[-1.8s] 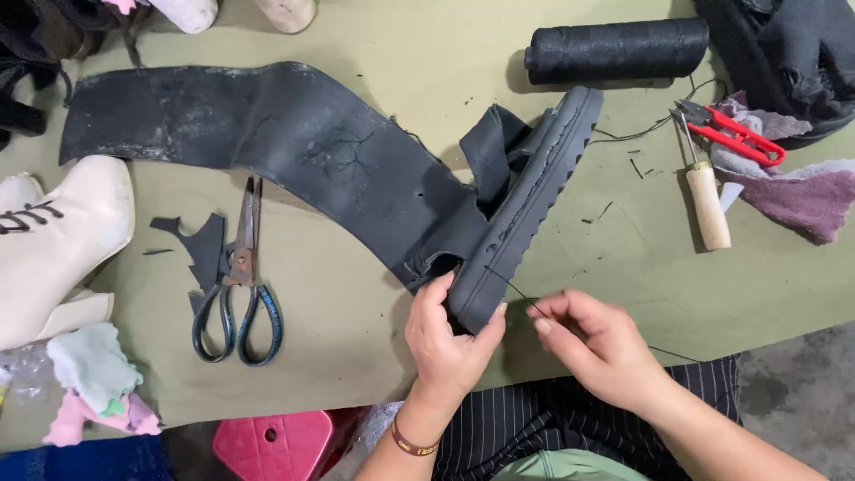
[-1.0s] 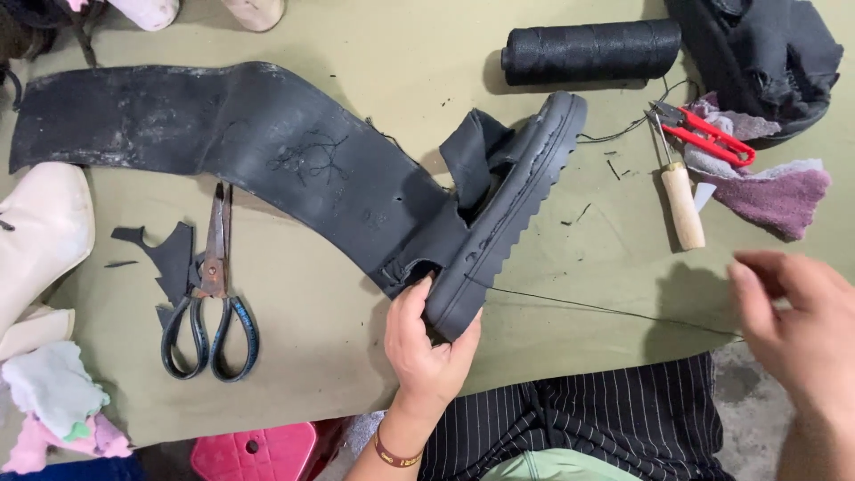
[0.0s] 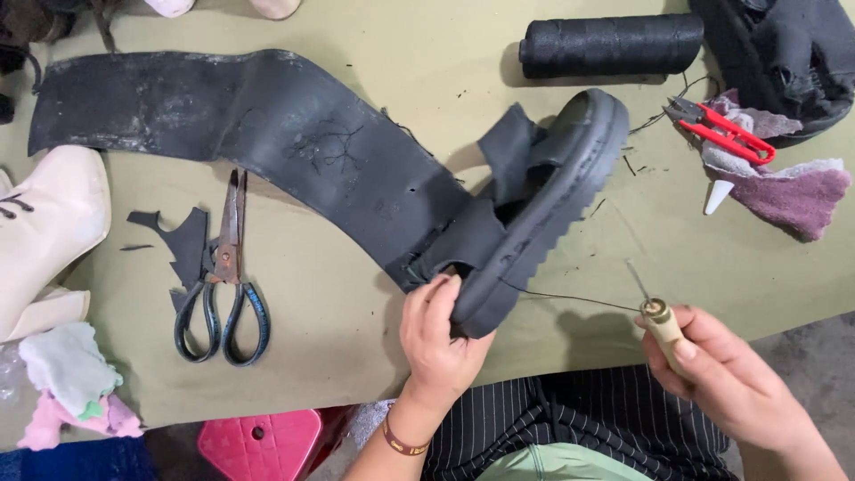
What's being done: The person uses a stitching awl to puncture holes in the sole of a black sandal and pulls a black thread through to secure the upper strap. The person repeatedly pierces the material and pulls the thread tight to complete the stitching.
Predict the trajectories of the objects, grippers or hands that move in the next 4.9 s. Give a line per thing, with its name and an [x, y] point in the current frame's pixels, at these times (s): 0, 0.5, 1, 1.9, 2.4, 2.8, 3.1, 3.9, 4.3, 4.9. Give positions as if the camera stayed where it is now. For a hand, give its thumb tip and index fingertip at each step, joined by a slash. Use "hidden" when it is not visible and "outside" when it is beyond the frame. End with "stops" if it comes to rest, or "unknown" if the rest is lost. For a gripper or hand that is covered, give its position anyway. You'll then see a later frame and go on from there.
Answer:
black sandal: [526, 211] [541, 220] [547, 221] [548, 223] [546, 223] [548, 225] [549, 224] [594, 230] [603, 212] [572, 235]
wooden-handled stitching awl: [663, 323] [616, 366] [606, 363] [601, 353] [598, 353] [599, 357] [598, 358] [668, 365] [699, 337] [736, 305]
left hand: [489, 307]/[455, 281] [480, 306]/[472, 293] [483, 305]/[477, 297] [487, 307]/[478, 298] [489, 310]/[473, 296] [494, 309]/[478, 300] [499, 309]/[479, 301] [581, 373]/[559, 318] [580, 376]/[588, 323] [568, 259]/[580, 276]
right hand: [680, 346]/[636, 327] [630, 390]/[611, 362] [620, 390]/[609, 345] [616, 384]/[609, 335] [618, 380]/[606, 331] [621, 378]/[611, 335] [620, 389]/[612, 342] [579, 367]/[630, 360] [600, 329]/[656, 323] [649, 327]/[692, 297]

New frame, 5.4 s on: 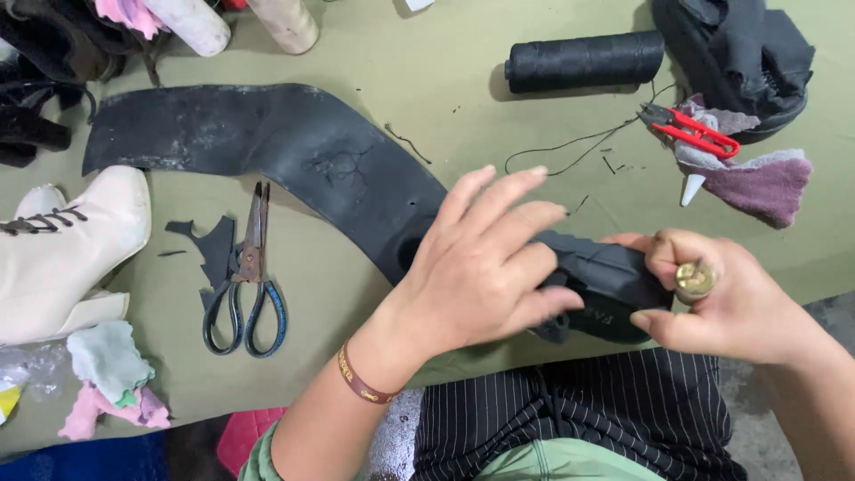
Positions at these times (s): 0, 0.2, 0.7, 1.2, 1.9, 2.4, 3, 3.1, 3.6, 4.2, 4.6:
black sandal: [558, 267] [529, 271] [493, 267] [487, 272] [497, 296] [489, 290] [485, 281] [485, 279] [485, 274] stops
wooden-handled stitching awl: [693, 281] [673, 279] [675, 250] [710, 207] [573, 247] [586, 220] [647, 186] [681, 223] [605, 298] [561, 314] [590, 330]
length of black thread: hidden hidden [608, 221] [645, 160] [639, 167] [621, 167] [590, 192] [642, 173] stops
left hand: [585, 301]/[529, 270] [535, 326]/[538, 205] [502, 281]/[488, 229] [494, 287]/[485, 236] [519, 334]/[505, 258] [508, 322]/[503, 261] [530, 319]/[519, 279] [539, 312]/[515, 280] [514, 281]/[516, 267] stops
right hand: [638, 321]/[677, 290] [629, 319]/[663, 275] [626, 254]/[624, 280] [666, 201]/[670, 208] [556, 268]/[521, 252] [553, 231]/[562, 229] [612, 190]/[611, 198] [633, 225]/[623, 244] [560, 288]/[569, 286] [534, 294]/[537, 299] [586, 342]/[569, 325]

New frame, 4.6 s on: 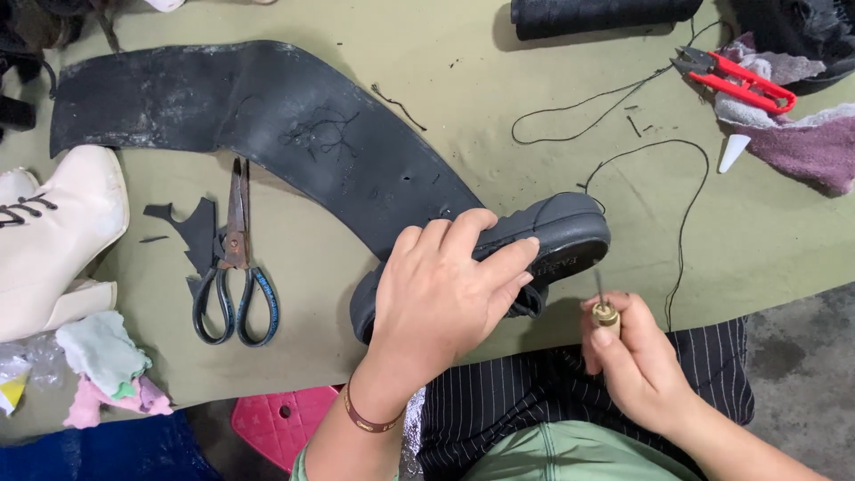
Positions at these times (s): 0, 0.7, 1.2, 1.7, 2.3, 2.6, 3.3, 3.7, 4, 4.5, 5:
wooden-handled stitching awl: [607, 319] [603, 335] [601, 337] [600, 337] [599, 338] [598, 339] [587, 335] [588, 330] [580, 339] [591, 334] [581, 335]
left hand: [519, 266]/[521, 251] [522, 281]/[522, 256] [522, 282]/[522, 254] [523, 283]/[521, 253] [521, 297]/[521, 254] [506, 280]/[521, 256] [516, 256]/[527, 256] [515, 254]/[525, 258] [512, 252]/[525, 256] stops
right hand: [602, 333]/[583, 312] [605, 357]/[591, 329] [602, 359]/[588, 328] [600, 358]/[586, 327] [597, 359]/[583, 327] [597, 362]/[590, 335] [588, 350]/[574, 332] [582, 352]/[587, 322] [586, 347]/[570, 340] [585, 353]/[585, 329] [591, 342]/[569, 336]

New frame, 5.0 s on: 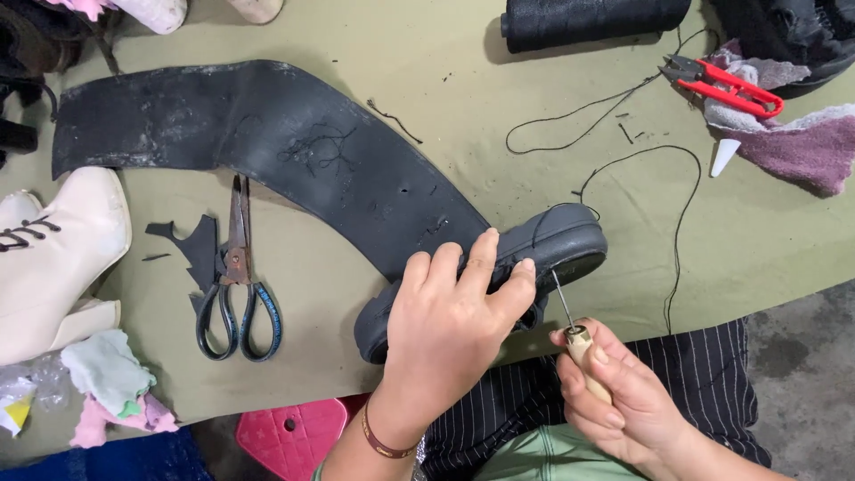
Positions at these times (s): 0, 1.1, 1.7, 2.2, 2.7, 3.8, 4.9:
wooden-handled stitching awl: [580, 343] [603, 338] [588, 339] [608, 328] [590, 339] [576, 333] [582, 329]
left hand: [502, 264]/[519, 268] [511, 270]/[524, 277] [519, 267]/[512, 280] [537, 290]/[515, 281] [524, 264]/[495, 253] [517, 264]/[491, 229] [513, 253]/[488, 226]
right hand: [590, 349]/[568, 344] [598, 355]/[593, 334] [587, 343]/[584, 345] [615, 355]/[612, 330] [592, 357]/[584, 335] [580, 348]/[566, 327] [580, 344]/[577, 337]

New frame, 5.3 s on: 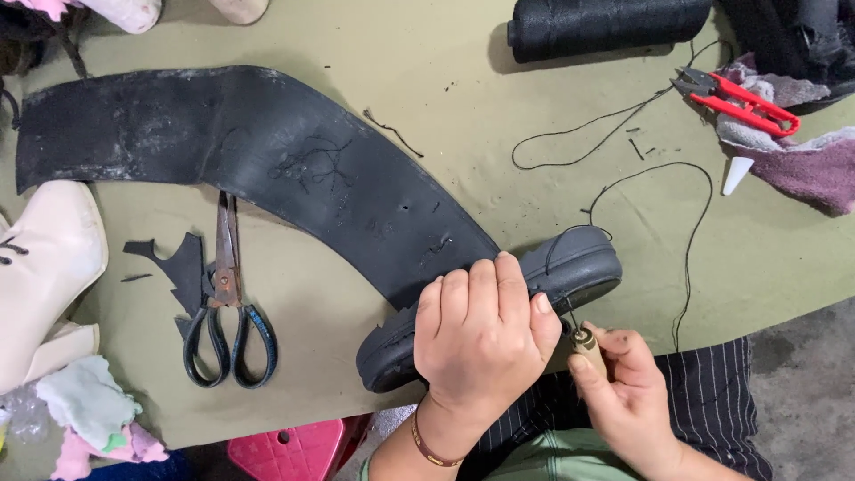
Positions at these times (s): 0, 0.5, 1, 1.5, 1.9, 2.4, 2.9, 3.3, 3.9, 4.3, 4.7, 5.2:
wooden-handled stitching awl: [586, 346] [579, 348] [580, 341] [589, 341] [595, 347] [590, 347] [593, 341] [586, 339] [588, 333] [581, 331] stops
left hand: [535, 297]/[500, 258] [536, 296]/[500, 257] [530, 297]/[493, 257] [529, 295]/[490, 258] [530, 292]/[492, 256] [533, 300]/[493, 260] [537, 307]/[498, 263] [537, 305]/[498, 262] [541, 309]/[498, 262] [543, 305]/[500, 262] [543, 305]/[502, 260] [554, 318]/[510, 270]
right hand: [580, 365]/[590, 349] [591, 359]/[578, 356] [584, 351]/[577, 351] [583, 356]/[587, 348] [603, 350]/[595, 357] [599, 352]/[590, 352] [586, 358]/[598, 344] [601, 346]/[583, 331] [577, 347]/[594, 334] [593, 343]/[587, 325] [579, 341]/[589, 334] [569, 339]/[598, 338]

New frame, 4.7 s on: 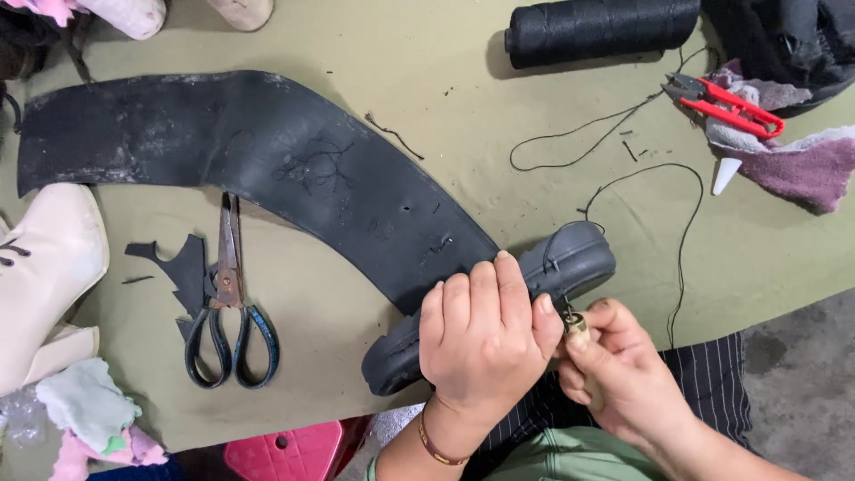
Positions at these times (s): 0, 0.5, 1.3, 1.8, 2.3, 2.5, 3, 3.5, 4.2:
black sandal: [492, 305] [500, 313] [511, 337] [504, 338] stops
wooden-handled stitching awl: [576, 327] [576, 326] [603, 375] [595, 378] [595, 372] [596, 374] stops
length of black thread: [672, 163] [672, 163] [672, 163] [563, 244] [556, 249] [561, 252] [588, 242] [554, 252] [598, 279]
left hand: [542, 301]/[501, 259] [552, 313]/[509, 268] [591, 338]/[530, 303] [588, 343]/[526, 307] [586, 334]/[525, 302] [590, 344]/[529, 307] stops
right hand: [576, 340]/[585, 332] [566, 337]/[594, 336] [570, 244]/[532, 226] [576, 255]/[582, 249] [563, 249]/[570, 243] [564, 239]/[574, 239] [609, 253]/[607, 253] [551, 242]/[554, 240] [587, 332]/[585, 327]

